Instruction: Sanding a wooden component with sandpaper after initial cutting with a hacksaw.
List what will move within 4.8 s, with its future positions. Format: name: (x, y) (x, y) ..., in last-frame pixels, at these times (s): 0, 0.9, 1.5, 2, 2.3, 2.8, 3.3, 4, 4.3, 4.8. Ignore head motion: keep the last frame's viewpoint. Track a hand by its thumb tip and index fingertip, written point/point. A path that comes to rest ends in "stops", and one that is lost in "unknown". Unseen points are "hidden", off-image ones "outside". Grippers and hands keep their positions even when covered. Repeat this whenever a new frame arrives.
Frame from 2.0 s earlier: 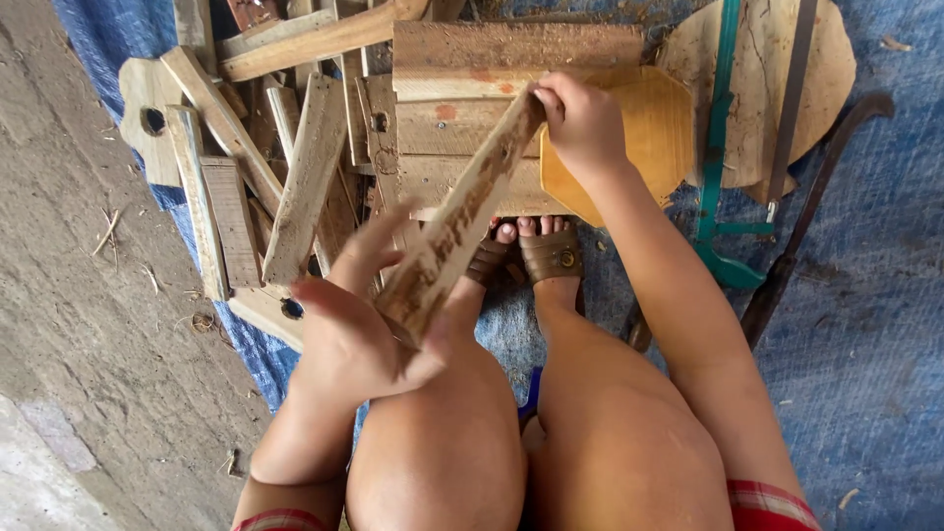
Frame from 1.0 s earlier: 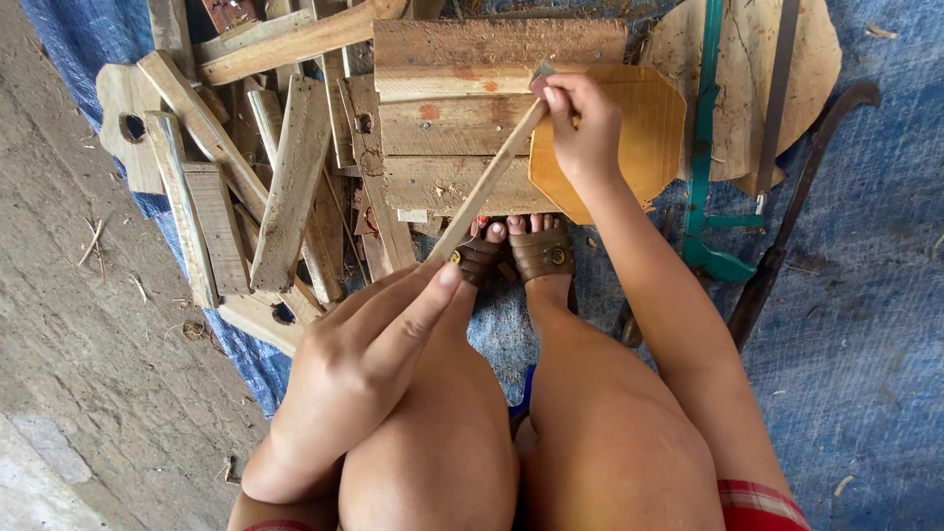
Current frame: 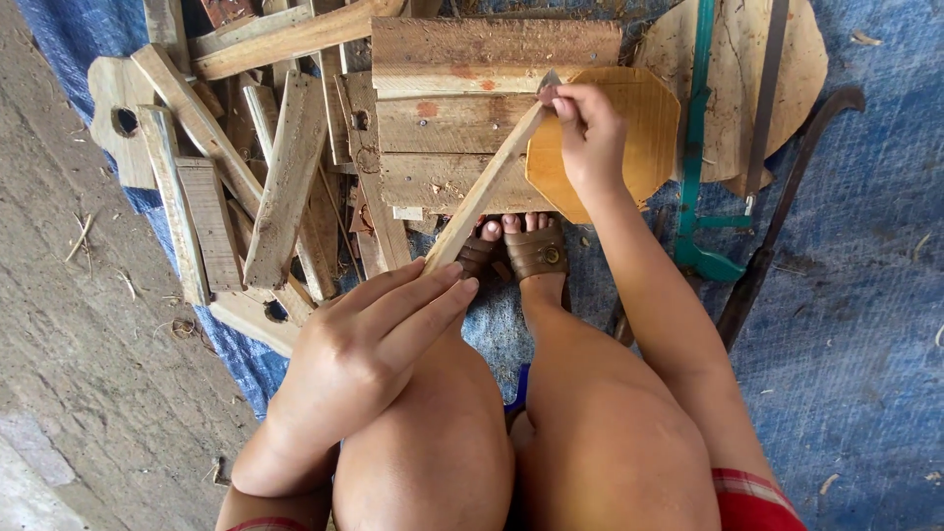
wooden slat with dark bark marks: (468, 215) (471, 213) (469, 219) (472, 218) (470, 218) (467, 224) (454, 228) (437, 234) (417, 237) (415, 240)
small piece of sandpaper: (547, 87) (544, 90) (548, 87) (545, 88) (505, 144) (513, 133) (532, 125) (547, 129) (529, 115) (517, 128)
left hand: (447, 317)/(466, 281) (441, 312)/(467, 287) (419, 311)/(472, 289) (431, 315)/(476, 289) (432, 309)/(476, 286) (447, 324)/(487, 292) (452, 306)/(419, 285) (416, 327)/(391, 317) (435, 377)/(392, 320) (389, 392)/(369, 345)
right hand: (558, 101)/(556, 91) (547, 112)/(547, 103) (554, 112)/(548, 98) (550, 112)/(545, 100) (517, 178)/(510, 173) (524, 169)/(519, 158) (540, 149)/(535, 142) (551, 148)/(548, 137) (537, 137)/(533, 126) (520, 139)/(520, 131)

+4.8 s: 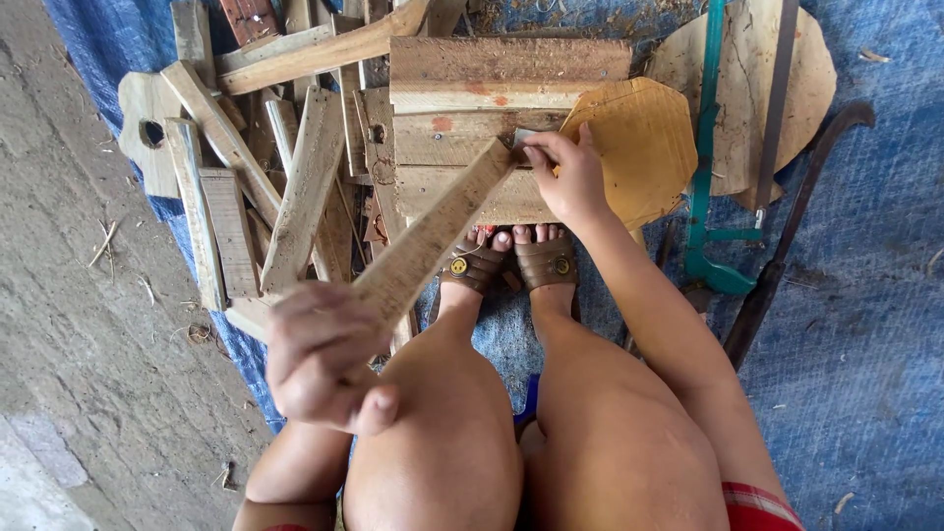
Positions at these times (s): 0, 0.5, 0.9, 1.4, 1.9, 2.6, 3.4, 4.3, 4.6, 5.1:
wooden slat with dark bark marks: (425, 243) (431, 253) (434, 251) (434, 257) (421, 253) (424, 258) (382, 238) (384, 209) (399, 205) (398, 202)
small piece of sandpaper: (525, 139) (471, 154) (487, 137) (430, 200) (472, 162) (467, 167) (493, 160) (469, 158) (488, 139) (492, 142)
left hand: (398, 390)/(379, 345) (419, 386)/(387, 378) (441, 387)/(391, 376) (436, 376)/(386, 372) (401, 361)/(369, 368) (397, 362)/(382, 370) (256, 290)/(293, 314) (208, 215)/(297, 200) (327, 232)/(320, 183) (357, 196)/(350, 197)
right hand: (528, 149)/(528, 141) (473, 172)/(466, 165) (488, 159)/(480, 148) (446, 240)/(428, 221) (475, 194)/(464, 179) (470, 191)/(465, 183) (499, 174)/(496, 163) (478, 196)/(468, 163) (493, 185)/(496, 146) (505, 172)/(491, 163)

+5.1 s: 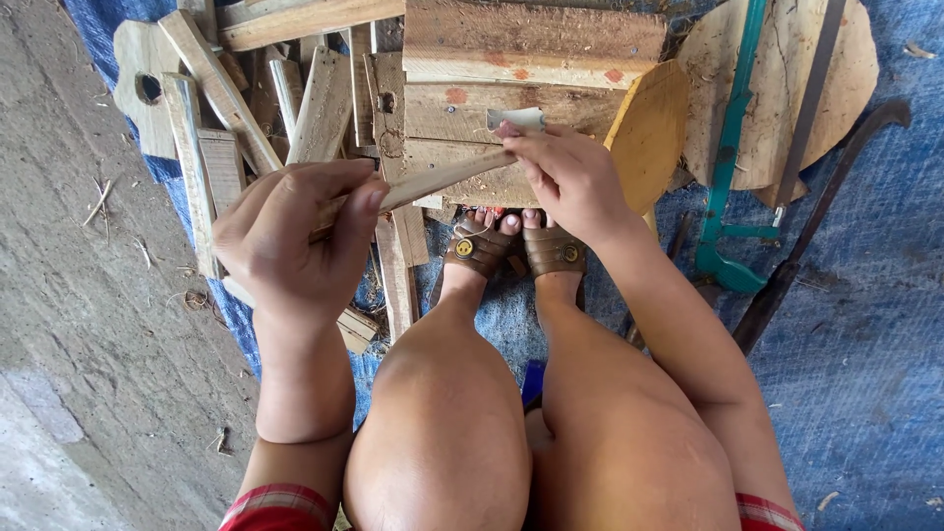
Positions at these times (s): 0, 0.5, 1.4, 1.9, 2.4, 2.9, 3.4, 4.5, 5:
small piece of sandpaper: (513, 122) (515, 125) (519, 125) (516, 126) (519, 126) (522, 125) (524, 121) (476, 150) (477, 144)
left hand: (372, 177)/(364, 177) (387, 180)/(370, 176) (383, 177)/(371, 173) (386, 177)/(368, 174) (384, 177)/(368, 172) (388, 174)/(370, 164) (417, 194)/(365, 130) (321, 230)/(357, 191) (317, 217)/(358, 179)
right hand: (524, 156)/(511, 145) (519, 155)/(512, 149) (522, 156)/(518, 148) (523, 148)/(519, 146) (533, 154)/(517, 146) (519, 153)/(520, 151) (533, 142)/(524, 140) (473, 216)/(473, 187) (471, 204)/(467, 186)

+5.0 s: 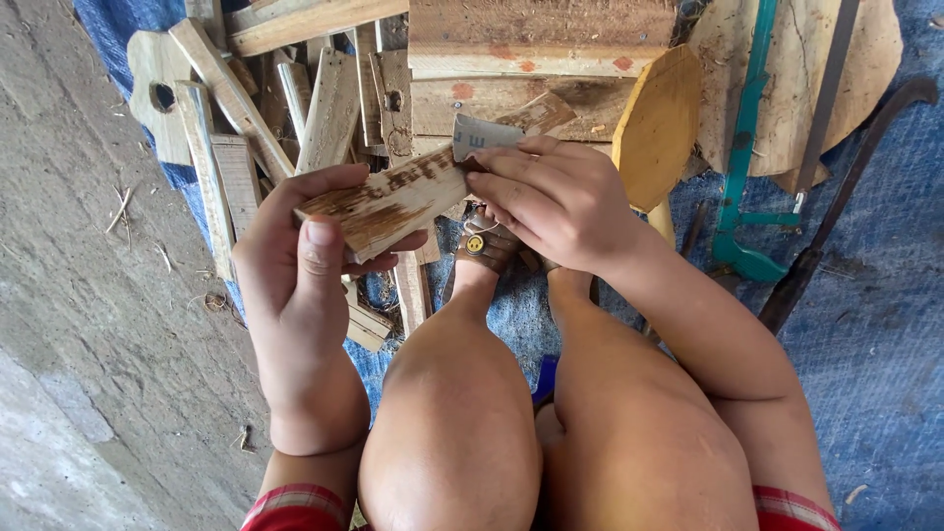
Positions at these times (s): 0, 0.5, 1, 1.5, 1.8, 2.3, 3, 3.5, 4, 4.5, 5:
wooden slat with dark bark marks: (432, 178) (435, 181) (432, 179) (434, 180) (436, 180) (442, 181) (447, 182) (441, 181) (447, 189) (452, 193) (459, 193)
small piece of sandpaper: (484, 139) (489, 139) (495, 127) (494, 136) (499, 139) (501, 144) (502, 150) (542, 122) (479, 143) (490, 155) (497, 147)
left hand: (325, 217)/(365, 178) (336, 224)/(374, 179) (332, 222)/(372, 176) (336, 224)/(374, 175) (342, 227)/(374, 174) (347, 225)/(379, 179) (350, 233)/(383, 180) (337, 221)/(374, 178) (362, 238)/(386, 182) (372, 245)/(385, 199) (395, 247)/(398, 197)
right hand: (480, 200)/(476, 181) (484, 192)/(485, 180) (499, 173)/(495, 162) (492, 186)/(484, 180) (490, 200)/(486, 185) (492, 198)/(496, 183) (501, 199)/(505, 181) (544, 160)/(548, 154) (480, 225)/(486, 180) (490, 208)/(496, 200) (516, 217)/(515, 196)

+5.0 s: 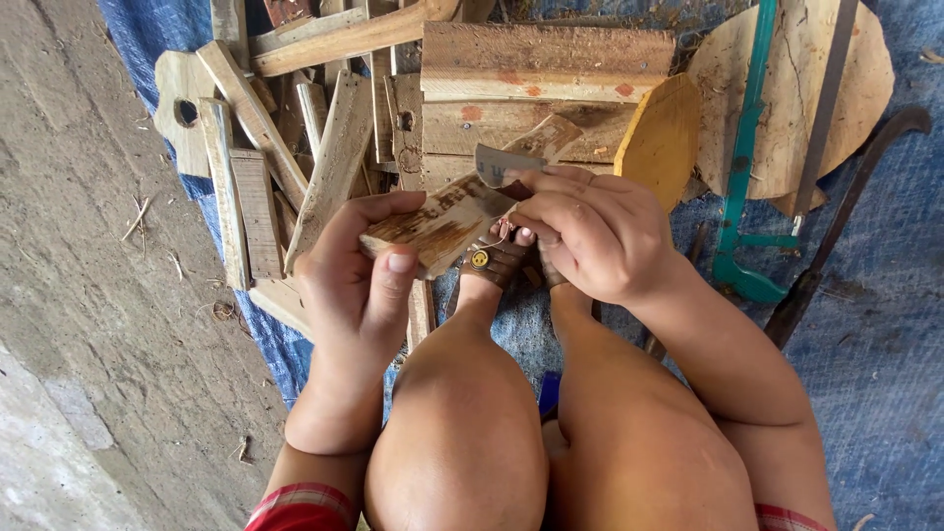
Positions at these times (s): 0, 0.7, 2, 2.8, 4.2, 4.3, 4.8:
wooden slat with dark bark marks: (468, 207) (452, 200) (447, 205) (467, 199) (468, 219) (467, 215) (458, 201)
small piece of sandpaper: (504, 165) (494, 145) (481, 157) (574, 101) (490, 186) (511, 179) (549, 79)
left hand: (408, 254)/(410, 210) (392, 231)/(405, 196) (400, 233)/(408, 195) (406, 234)/(413, 199) (436, 233)/(431, 197) (437, 232)/(432, 196) (376, 224)/(401, 192)
right hand: (521, 230)/(520, 211) (511, 209)/(504, 194) (491, 221)/(484, 202) (594, 146)/(583, 141) (526, 215)/(529, 218) (562, 204)/(557, 210) (557, 121)/(563, 100)

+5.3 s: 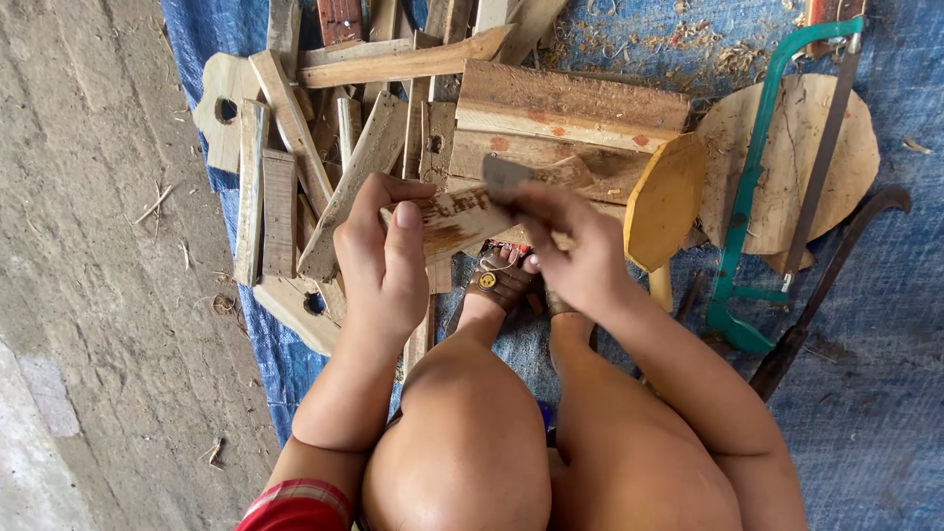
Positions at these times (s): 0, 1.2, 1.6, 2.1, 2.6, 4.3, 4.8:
wooden slat with dark bark marks: (479, 211) (427, 210) (440, 210) (474, 211) (497, 214) (319, 223) (386, 182)
small piece of sandpaper: (504, 176) (471, 185) (483, 186) (513, 171) (522, 185) (667, 272) hidden
left hand: (403, 212)/(432, 195) (457, 203)/(459, 188) (465, 198)/(465, 179) (428, 193)/(448, 180) (424, 226)/(448, 205) (274, 296)/(285, 266) (395, 271)/(394, 265)
right hand: (518, 216)/(510, 194) (495, 230)/(454, 231) (496, 243)/(467, 236) (519, 223)/(533, 171) (512, 238)/(520, 195) (687, 288)/(673, 303) unknown

